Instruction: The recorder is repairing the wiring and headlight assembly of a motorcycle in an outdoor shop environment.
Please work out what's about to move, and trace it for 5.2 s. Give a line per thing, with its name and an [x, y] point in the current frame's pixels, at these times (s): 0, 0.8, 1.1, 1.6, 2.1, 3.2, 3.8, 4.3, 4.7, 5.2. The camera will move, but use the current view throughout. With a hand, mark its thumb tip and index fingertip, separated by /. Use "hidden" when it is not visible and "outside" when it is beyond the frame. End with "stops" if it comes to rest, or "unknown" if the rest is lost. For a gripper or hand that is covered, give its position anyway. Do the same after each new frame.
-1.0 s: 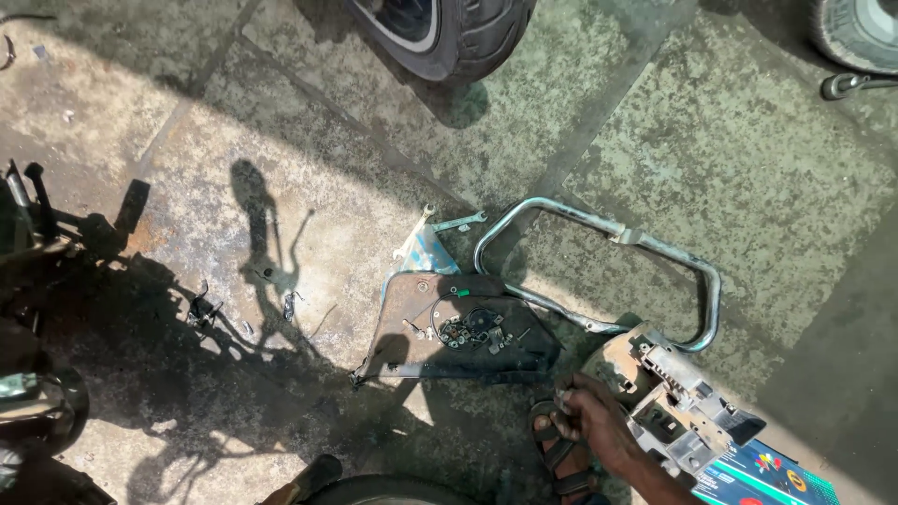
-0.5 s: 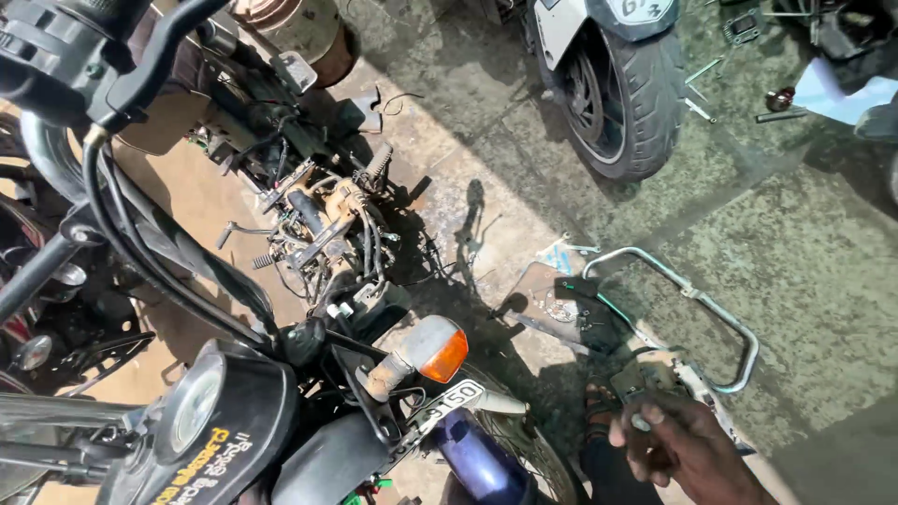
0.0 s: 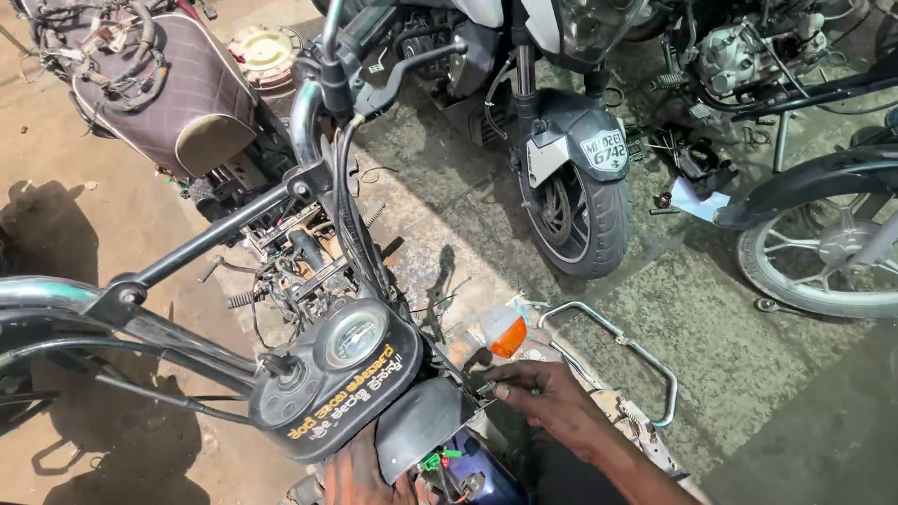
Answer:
small metal bolt: [487, 390] [471, 377] [469, 375] [470, 375] [478, 381] [479, 380] hidden hidden hidden hidden
left hand: [388, 449]/[358, 398] [395, 457]/[353, 417] [394, 461]/[350, 417] [404, 457]/[360, 411] [394, 458]/[355, 413] [404, 461]/[359, 411] [403, 451]/[357, 411] stops
right hand: [497, 387]/[487, 376] [479, 387]/[467, 374] [478, 381]/[468, 369] [481, 386]/[471, 370] [483, 384]/[477, 373] [485, 377]/[479, 372] [478, 371]/[494, 381] [474, 369]/[491, 384] [481, 367]/[492, 375] [485, 375]/[479, 372]

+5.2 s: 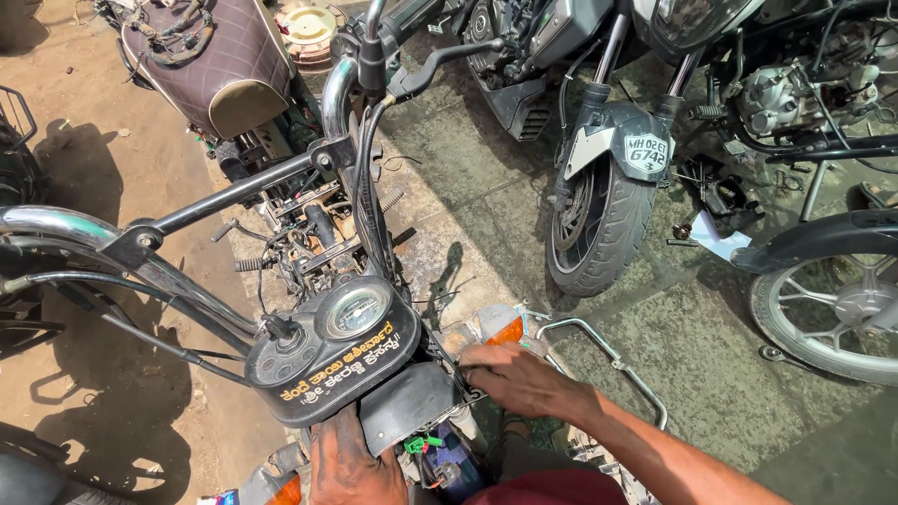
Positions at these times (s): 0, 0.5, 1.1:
left hand: [386, 440]/[347, 397] [391, 443]/[348, 406] outside/[405, 494]
right hand: [475, 378]/[470, 374] [480, 379]/[500, 407] outside

